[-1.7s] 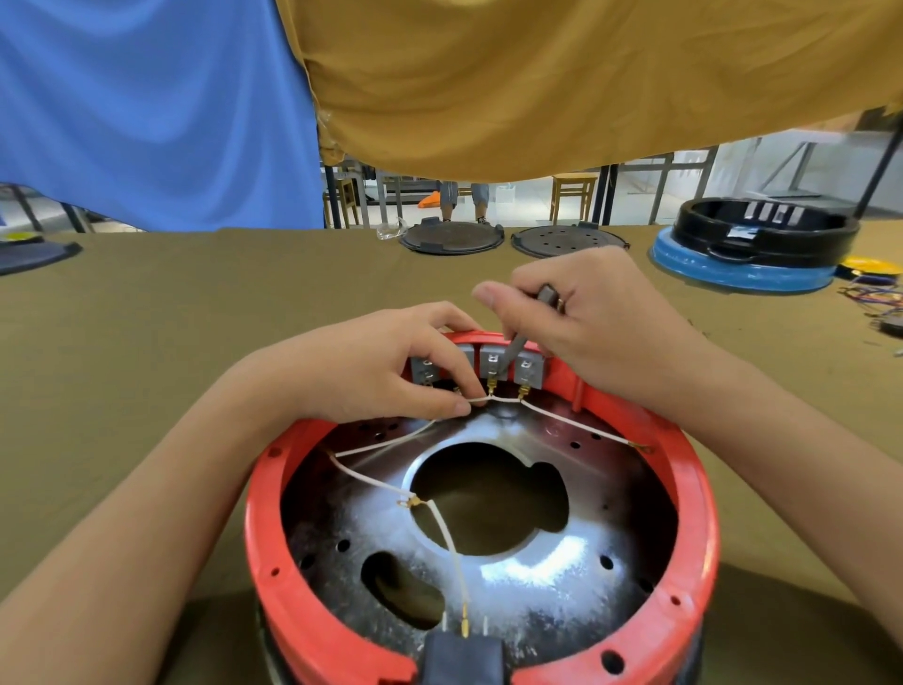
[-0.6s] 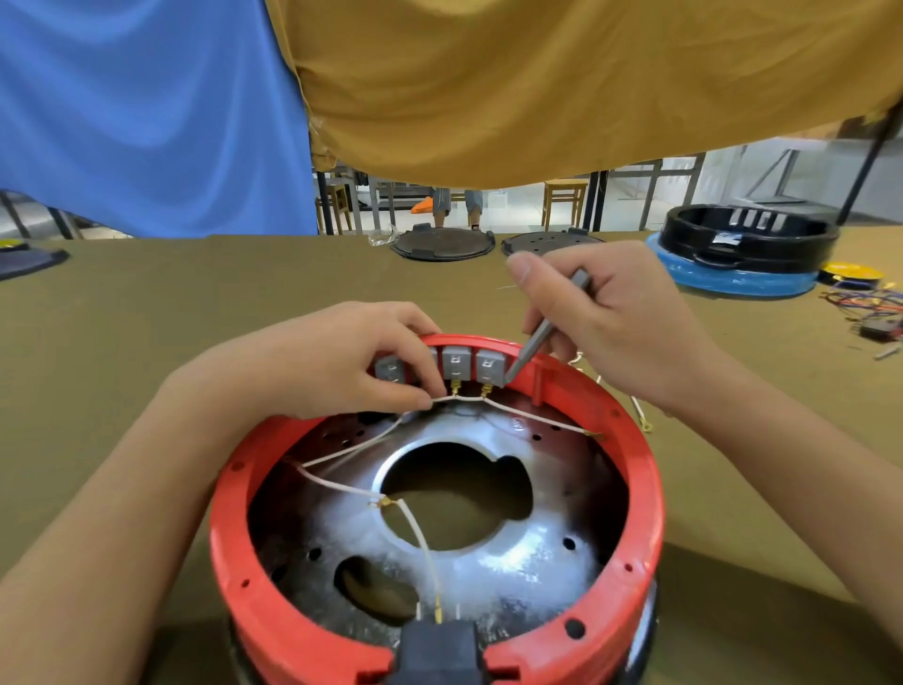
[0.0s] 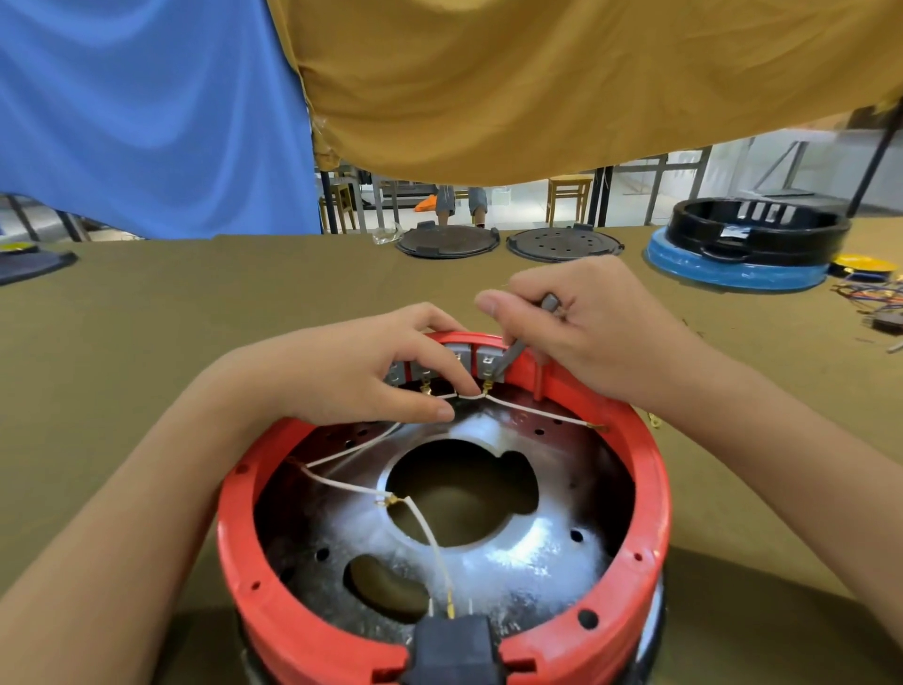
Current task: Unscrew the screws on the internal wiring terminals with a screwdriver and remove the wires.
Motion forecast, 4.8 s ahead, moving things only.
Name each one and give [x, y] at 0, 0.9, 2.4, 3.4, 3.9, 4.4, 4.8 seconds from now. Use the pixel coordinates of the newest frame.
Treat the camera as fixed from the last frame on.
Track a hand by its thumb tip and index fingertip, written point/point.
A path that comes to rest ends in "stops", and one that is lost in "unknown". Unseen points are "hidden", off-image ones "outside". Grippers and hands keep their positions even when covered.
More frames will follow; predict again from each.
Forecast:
round red appliance housing: [444, 510] [446, 509] [447, 510] [459, 515] stops
gray metal screwdriver bit: [522, 339] [516, 337] [526, 328] [505, 336] [495, 347] [501, 324] [498, 344]
left hand: [460, 415]/[488, 398] [460, 415]/[489, 398] [457, 396]/[474, 392] [457, 408]/[471, 405] stops
right hand: [480, 290]/[535, 336] [477, 277]/[520, 337] [505, 257]/[511, 332] [451, 318]/[507, 346] [438, 334]/[496, 357] [459, 274]/[489, 334] [438, 333]/[485, 361]

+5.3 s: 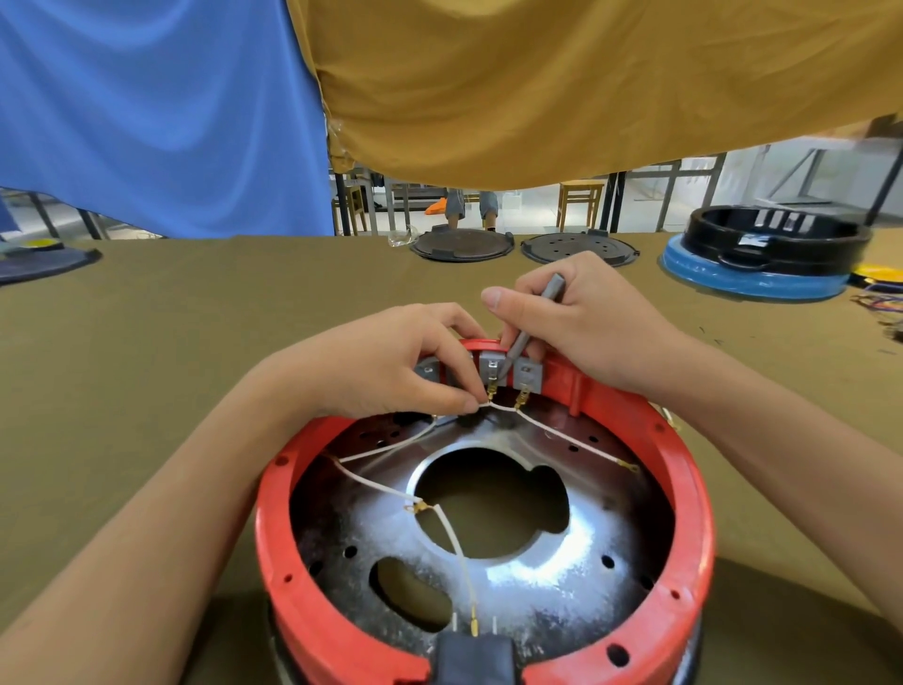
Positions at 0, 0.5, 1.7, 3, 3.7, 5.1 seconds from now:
right hand: [484, 287]/[506, 345] [478, 302]/[514, 353] [488, 274]/[504, 354] [474, 278]/[495, 347] [477, 284]/[503, 348] [462, 302]/[498, 350]

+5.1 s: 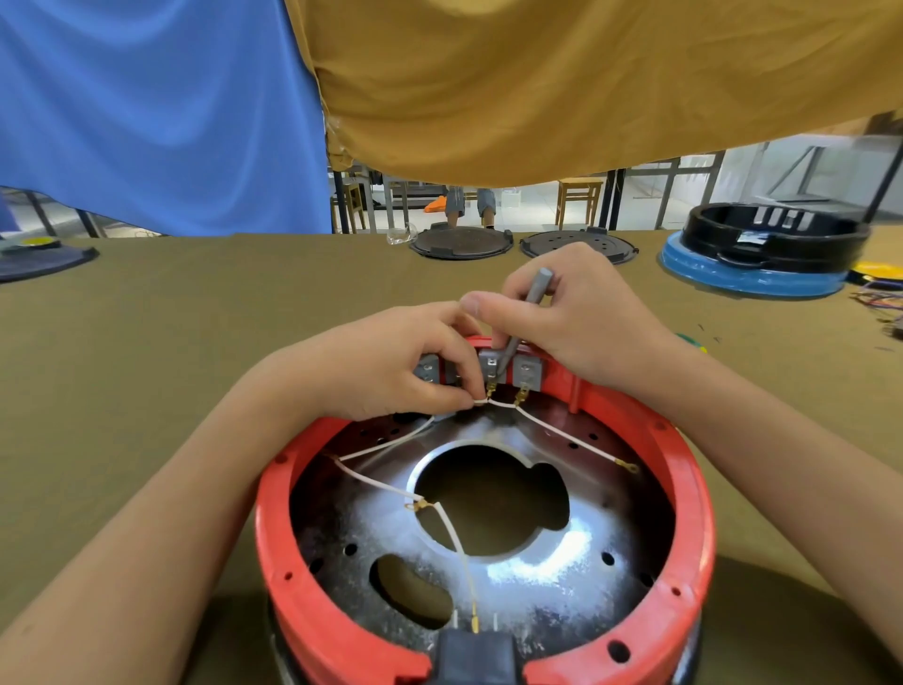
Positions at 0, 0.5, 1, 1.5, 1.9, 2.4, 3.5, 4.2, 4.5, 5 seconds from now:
gray metal screwdriver bit: [521, 323] [543, 337] [537, 339] [535, 337] [532, 330] [530, 335] [523, 327] [532, 333] [527, 335] [522, 321]
right hand: [461, 299]/[498, 347] [489, 341]/[520, 354] [503, 320]/[520, 352] [498, 296]/[512, 344] [510, 294]/[529, 340] [504, 287]/[526, 345] [494, 279]/[507, 337] [498, 279]/[548, 334] [490, 282]/[547, 335] [497, 277]/[515, 330]

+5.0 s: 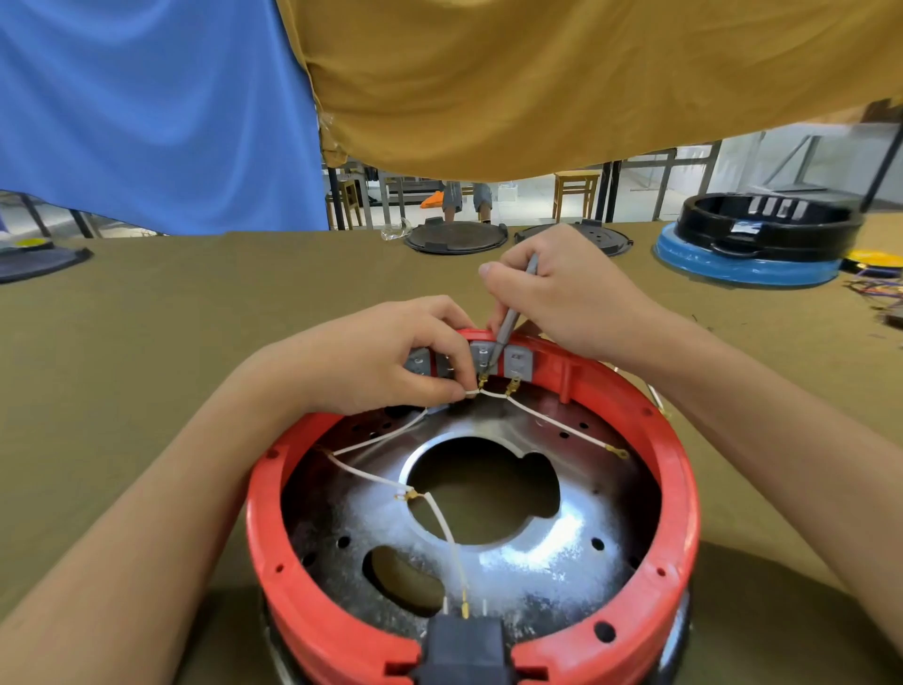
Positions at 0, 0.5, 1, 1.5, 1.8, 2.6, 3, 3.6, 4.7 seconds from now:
right hand: [487, 270]/[506, 323] [493, 270]/[504, 327] [485, 272]/[532, 321] [490, 272]/[520, 327] [473, 267]/[519, 319] [481, 263]/[508, 317] [486, 261]/[512, 312] [486, 262]/[522, 313] [486, 253]/[514, 307]

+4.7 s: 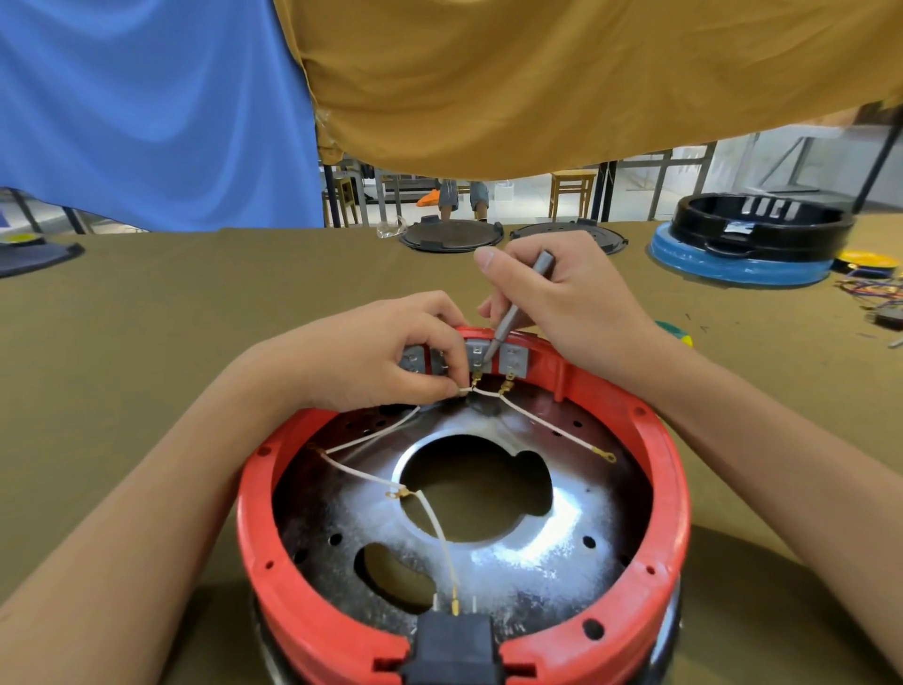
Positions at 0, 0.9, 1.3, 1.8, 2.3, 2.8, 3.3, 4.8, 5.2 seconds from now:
gray metal screwdriver bit: [514, 311] [518, 331] [522, 327] [522, 320] [518, 321] [515, 319] [519, 318] [515, 314] [511, 309]
right hand: [481, 250]/[509, 305] [465, 325]/[503, 342] [474, 301]/[493, 341] [497, 263]/[491, 335] [488, 261]/[502, 335] [479, 262]/[494, 332] [482, 246]/[498, 330] [486, 261]/[499, 328] [488, 269]/[487, 329]

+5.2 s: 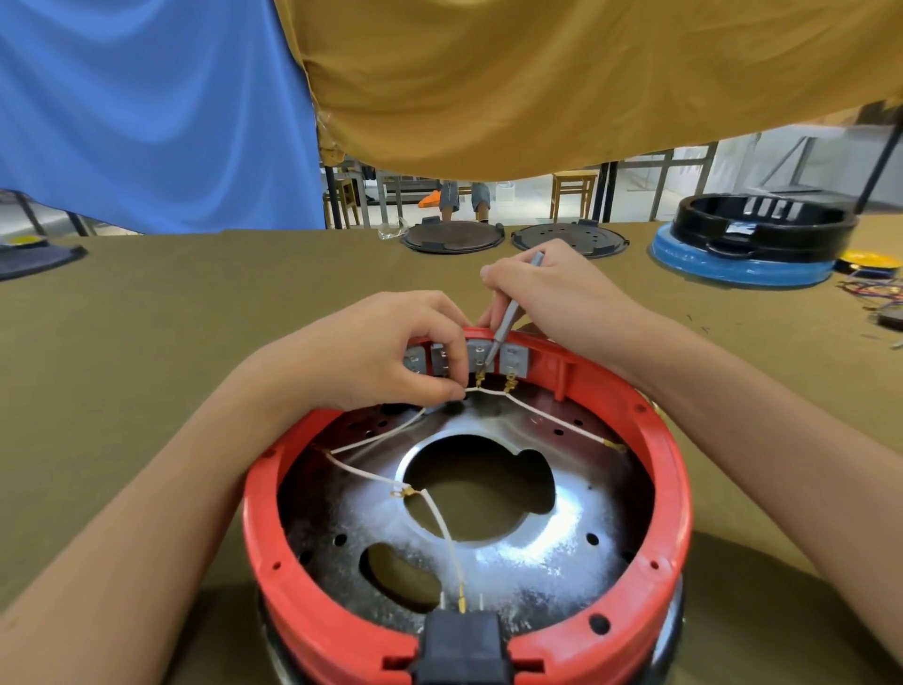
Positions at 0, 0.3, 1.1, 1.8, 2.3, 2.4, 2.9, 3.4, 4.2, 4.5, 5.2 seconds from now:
gray metal screwdriver bit: [512, 311] [509, 308] [519, 315] [622, 349] hidden hidden hidden hidden hidden hidden hidden
white wire with brass terminals: [468, 390] [469, 388] [469, 392] [462, 389] [464, 392] [463, 391] [459, 398] [460, 406] [465, 411] [468, 404] [460, 414]
left hand: [468, 395]/[470, 391] [467, 393]/[470, 391] [469, 397]/[471, 393] [458, 358]/[474, 327] [441, 344]/[468, 326] [440, 341]/[464, 326] [439, 340]/[465, 324] [442, 341]/[469, 327] stops
right hand: [489, 271]/[489, 331] [482, 269]/[486, 329] [493, 242]/[496, 328] [598, 326]/[603, 351] [473, 376]/[485, 382] [470, 386]/[468, 384] [480, 397]/[483, 394] [481, 403]/[494, 396] [475, 392]/[475, 406] [467, 393]/[462, 407] [471, 409]/[457, 415]

